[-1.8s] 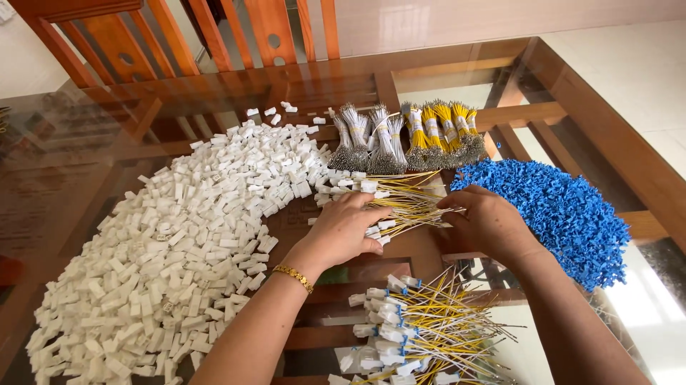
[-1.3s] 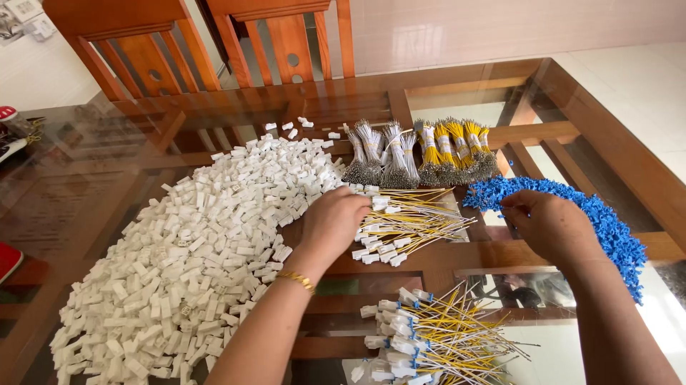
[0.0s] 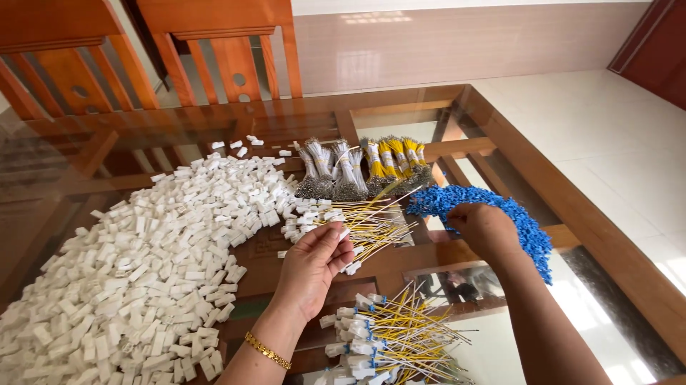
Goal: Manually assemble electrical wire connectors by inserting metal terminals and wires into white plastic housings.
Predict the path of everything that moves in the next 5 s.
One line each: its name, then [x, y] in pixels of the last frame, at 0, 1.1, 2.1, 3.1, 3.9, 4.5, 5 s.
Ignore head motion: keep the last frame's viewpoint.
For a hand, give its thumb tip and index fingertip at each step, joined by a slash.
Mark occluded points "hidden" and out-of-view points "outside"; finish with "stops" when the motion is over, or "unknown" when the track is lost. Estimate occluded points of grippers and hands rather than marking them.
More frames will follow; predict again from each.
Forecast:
white connector with two wires: [345, 233] [351, 245] [366, 254] [362, 264] hidden hidden hidden
white connector with two wires: hidden hidden hidden hidden [309, 240] [328, 212] [363, 238]
small blue plastic clip: hidden [415, 223] [371, 253] [368, 261] hidden hidden hidden
small blue plastic clip: hidden hidden hidden hidden hidden [396, 220] [369, 233]
left hand: [337, 232]/[340, 223] [348, 249]/[350, 238] [363, 262]/[367, 249] [364, 267]/[371, 269] [310, 248]/[310, 234] [323, 217]/[331, 209] [366, 249]/[371, 232]
right hand: [451, 225]/[450, 220] [417, 231]/[423, 231] [372, 262]/[365, 248] [433, 236]/[433, 227] [439, 238]/[450, 245] [407, 227]/[402, 213] [373, 240]/[367, 231]

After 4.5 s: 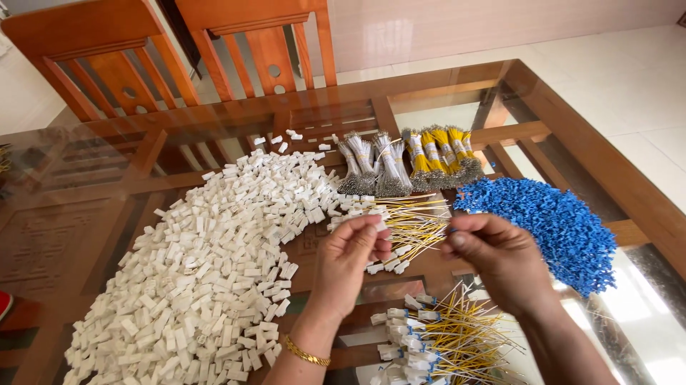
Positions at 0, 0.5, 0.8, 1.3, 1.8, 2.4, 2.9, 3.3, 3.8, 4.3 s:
white connector with two wires: [381, 226] [415, 250] [412, 246] [417, 266] hidden hidden hidden hidden hidden hidden
small blue plastic clip: [449, 231] [421, 244] [422, 252] [423, 266] hidden hidden hidden hidden hidden hidden
small blue plastic clip: hidden hidden hidden hidden hidden [458, 214] [420, 238] [415, 242] [409, 247] hidden
left hand: [376, 231]/[384, 223] [419, 262]/[423, 243] [412, 257]/[416, 241] [418, 270]/[427, 267] [358, 237]/[361, 226] [378, 217]/[377, 218] [414, 258]/[412, 238] [416, 261]/[417, 245] [407, 266]/[410, 243] [378, 247]/[383, 239]
right hand: [461, 238]/[456, 224] [425, 252]/[419, 242] [419, 258]/[413, 240] [486, 222]/[483, 207] [499, 224]/[505, 227] [457, 222]/[461, 211] [425, 245]/[418, 234] [419, 252]/[412, 242] [428, 249]/[417, 237] [484, 225]/[489, 222]

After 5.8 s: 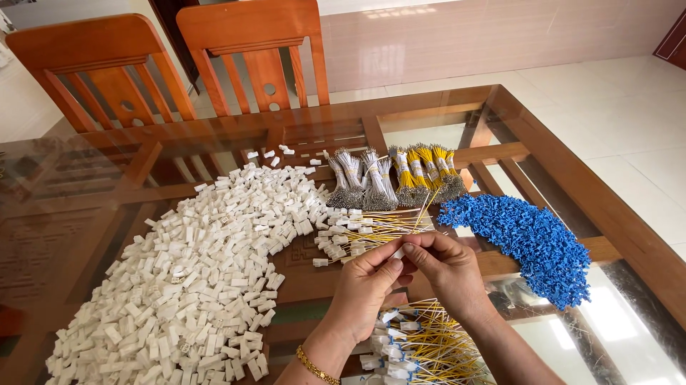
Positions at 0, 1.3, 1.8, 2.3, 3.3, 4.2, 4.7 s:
white connector with two wires: hidden hidden hidden [323, 267] [395, 260] [399, 254] [384, 247]
small blue plastic clip: hidden hidden hidden [429, 240] [402, 254] hidden hidden
left hand: [398, 265]/[404, 244] [355, 262]/[362, 250] [334, 253]/[335, 236] [323, 273]/[330, 261] [397, 271]/[402, 253] [397, 266]/[403, 259] [385, 260]/[390, 244]
right hand: [410, 251]/[403, 244] [459, 232]/[462, 227] [455, 234]/[460, 229] [427, 245]/[427, 233] [411, 261]/[410, 252] [413, 255]/[406, 252] [404, 251]/[388, 244]

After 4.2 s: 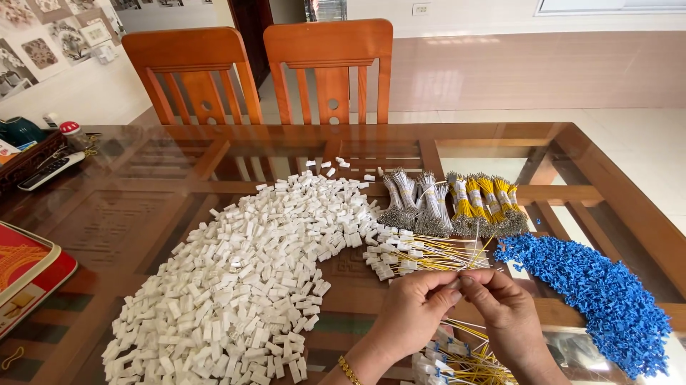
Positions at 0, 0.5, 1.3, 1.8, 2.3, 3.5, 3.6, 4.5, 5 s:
white connector with two wires: [458, 281] [441, 272] hidden hidden hidden hidden hidden hidden hidden
white connector with two wires: hidden hidden hidden [415, 256] [445, 255] [454, 260] [452, 261] hidden hidden
left hand: [459, 293]/[466, 287] [443, 285]/[449, 270] [385, 257]/[394, 249] [416, 263]/[419, 255] [450, 267]/[448, 249] [460, 272]/[458, 258] [456, 271]/[457, 260] [419, 306]/[424, 300] [407, 304]/[411, 293]
right hand: [470, 285]/[462, 281] [462, 280]/[444, 269] [512, 270]/[521, 272] [509, 262]/[516, 266] [491, 262]/[480, 254] [461, 276]/[453, 254] [457, 275]/[451, 253] [523, 268]/[514, 257] [523, 279]/[525, 270]

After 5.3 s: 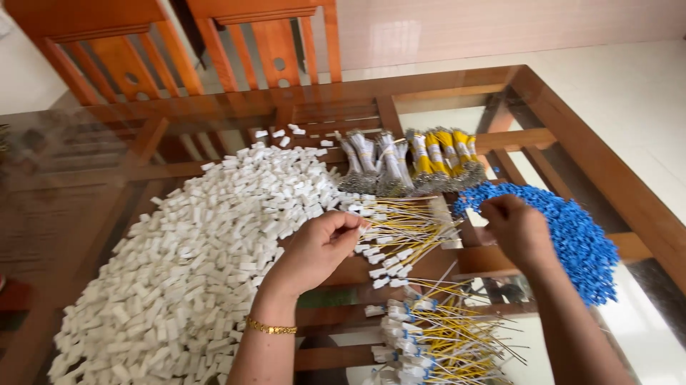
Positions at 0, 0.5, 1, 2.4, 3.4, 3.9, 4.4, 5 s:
white connector with two wires: [362, 228] [401, 236] [401, 232] [424, 293] hidden hidden hidden hidden
white connector with two wires: hidden hidden hidden hidden [398, 257] [384, 246] [408, 229] [403, 230]
small blue plastic clip: hidden [422, 233] [412, 229] [430, 292] hidden hidden hidden hidden
small blue plastic clip: hidden hidden hidden hidden hidden [432, 218] [412, 227] [416, 263]
left hand: [354, 234]/[363, 230] [401, 244]/[406, 230] [400, 238]/[404, 228] [422, 301]/[430, 292] [396, 267]/[398, 257] [393, 249]/[390, 241] [412, 243]/[415, 230] [406, 238]/[414, 225]
right hand: [479, 214]/[484, 210] [431, 229]/[416, 227] [416, 234]/[414, 223] [479, 223]/[477, 216] [500, 200]/[491, 192] [433, 223]/[433, 221] [415, 231]/[408, 225] [408, 238]/[399, 225]

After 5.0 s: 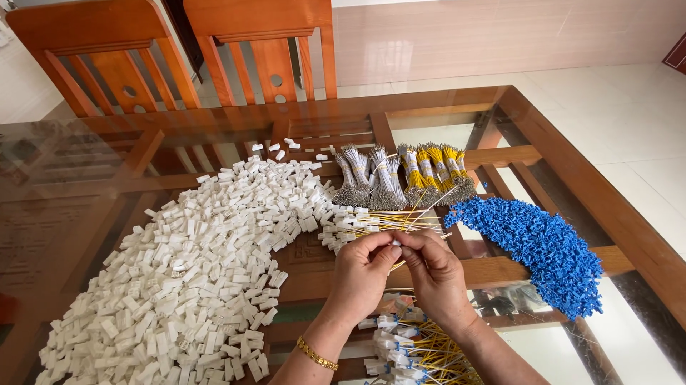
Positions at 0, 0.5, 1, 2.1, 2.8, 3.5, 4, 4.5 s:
white connector with two wires: [396, 244] [406, 311] hidden hidden hidden hidden hidden hidden
white connector with two wires: hidden hidden hidden [394, 253] [394, 246] [380, 242] [380, 242] [405, 286]
small blue plastic clip: [409, 277] [413, 308] hidden hidden hidden hidden hidden hidden
small blue plastic clip: hidden hidden hidden [467, 213] [398, 241] hidden hidden [412, 285]
left hand: [399, 252]/[406, 239] [400, 330]/[403, 309] [371, 288]/[372, 275] [396, 260]/[393, 253] [393, 254]/[400, 250] [378, 248]/[384, 238] [376, 247]/[384, 240] [406, 287]/[410, 292]
right hand: [400, 251]/[392, 239] [469, 227]/[469, 228] [467, 233]/[460, 228] [469, 222]/[470, 213] [403, 245]/[395, 240] [389, 254]/[381, 236] [391, 255]/[380, 237] [457, 231]/[459, 237]

